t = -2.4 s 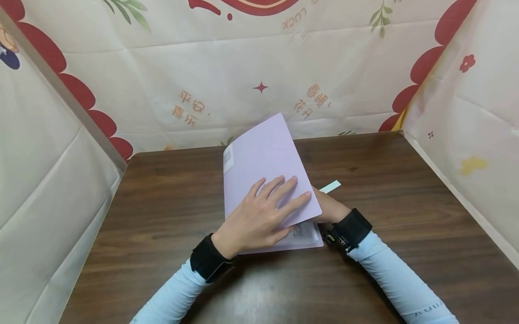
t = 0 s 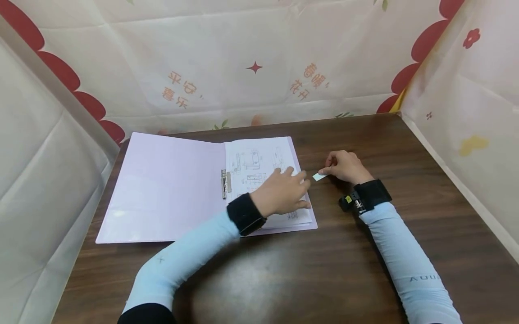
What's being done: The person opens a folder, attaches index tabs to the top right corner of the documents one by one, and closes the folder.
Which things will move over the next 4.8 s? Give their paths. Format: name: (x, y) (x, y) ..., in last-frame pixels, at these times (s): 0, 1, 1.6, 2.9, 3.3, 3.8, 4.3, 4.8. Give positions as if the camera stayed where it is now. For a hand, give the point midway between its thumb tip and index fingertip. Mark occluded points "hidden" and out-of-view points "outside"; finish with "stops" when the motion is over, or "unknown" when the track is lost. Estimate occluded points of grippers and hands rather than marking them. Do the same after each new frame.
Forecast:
light green index tab: hidden (333, 165) (365, 153) (287, 136) (286, 136) (289, 137) (292, 137) (295, 137)
left hand: (317, 194) (328, 188) (329, 191) (287, 199) stops
right hand: (333, 170) (337, 167) (362, 155) (293, 136) (291, 136) (297, 133) (290, 136) (300, 206)

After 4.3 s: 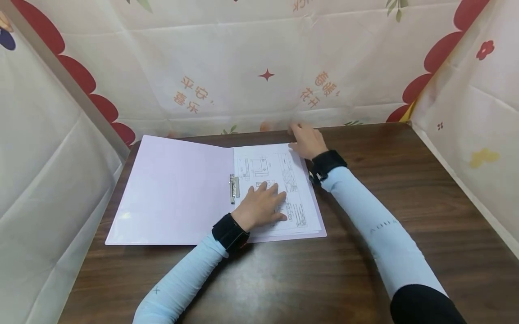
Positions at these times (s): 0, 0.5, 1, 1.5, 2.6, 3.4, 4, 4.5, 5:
technical drawing sheet: (271, 186) (271, 186) (271, 184) (269, 180) (209, 181) (206, 187) stops
light green index tab: (302, 143) (305, 144) (305, 144) (308, 139) (188, 135) (179, 143) stops
left hand: (295, 206) (294, 205) (284, 226) (261, 218) (234, 229) (250, 215) (273, 212) (324, 200) (338, 202)
right hand: (299, 143) (308, 214) (304, 209) (312, 193) (309, 208) (309, 210) (337, 177) (342, 180) (345, 179)

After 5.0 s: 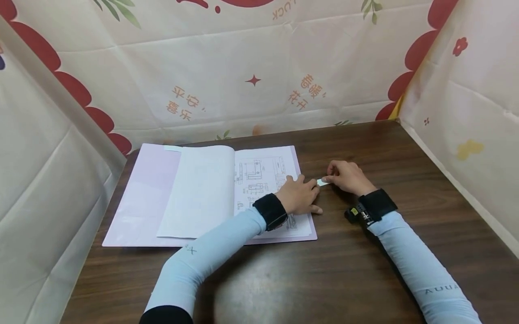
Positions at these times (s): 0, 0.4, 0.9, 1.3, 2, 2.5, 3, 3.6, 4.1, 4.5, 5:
light green index tab: hidden (330, 178) (340, 174) (351, 173) (326, 162) (293, 147) (290, 148) hidden hidden hidden hidden
left hand: (328, 199) (329, 200) (329, 200) (327, 200) (303, 207) (293, 211) stops
right hand: (335, 177) (340, 173) (343, 176) (356, 171) (326, 163) (297, 145) (293, 147) (293, 148) (295, 149) (297, 149) (300, 141)

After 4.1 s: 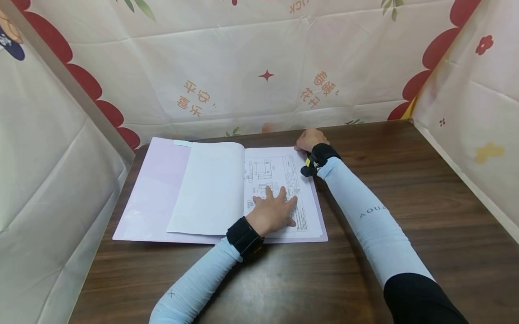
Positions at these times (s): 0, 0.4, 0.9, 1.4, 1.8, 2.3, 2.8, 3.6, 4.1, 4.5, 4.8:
technical drawing sheet: (277, 186) (277, 186) (277, 186) (277, 186) (277, 186) (277, 186) (275, 181) (226, 176) (210, 186) stops
light green index tab: hidden hidden hidden hidden (307, 145) (307, 145) (308, 144) (203, 106) (186, 141) stops
left hand: (305, 211) (305, 211) (303, 211) (303, 211) (303, 209) (297, 217) (277, 218) (225, 227) (212, 235) (238, 221) (275, 199)
right hand: (306, 147) (307, 148) (310, 139) (300, 140) (305, 186) (308, 208) (311, 180) (307, 206) (306, 206) (307, 207) (312, 196)

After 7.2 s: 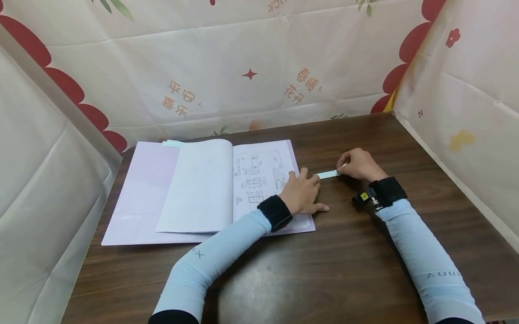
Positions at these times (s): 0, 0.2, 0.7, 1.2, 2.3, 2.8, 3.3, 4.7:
light green index tab: (342, 167) (351, 166) (351, 158) (320, 149) (286, 144) hidden hidden (295, 142)
left hand: (331, 197) (331, 197) (331, 195) (294, 210) (294, 208) (294, 208) (294, 208) (288, 213)
right hand: (346, 170) (356, 165) (352, 159) (320, 152) (290, 142) (293, 143) (297, 137) (298, 206)

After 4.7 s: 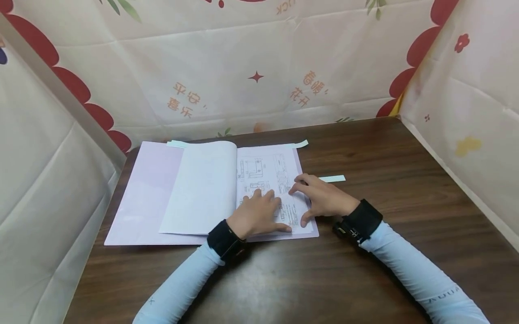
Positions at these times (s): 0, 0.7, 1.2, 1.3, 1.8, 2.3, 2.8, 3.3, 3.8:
technical drawing sheet: (270, 184) (266, 177) (222, 177) (214, 181) (204, 186) stops
light green index tab: (300, 145) (299, 139) (200, 106) (188, 114) (180, 142) (182, 148) stops
left hand: (293, 217) (263, 214) (216, 223) (208, 225) (209, 234) (253, 223) (287, 207) (327, 184) (336, 194)
right hand: (302, 210) (304, 189) (298, 208) (298, 208) (299, 207) (309, 184) (337, 177) (339, 175) (342, 173)

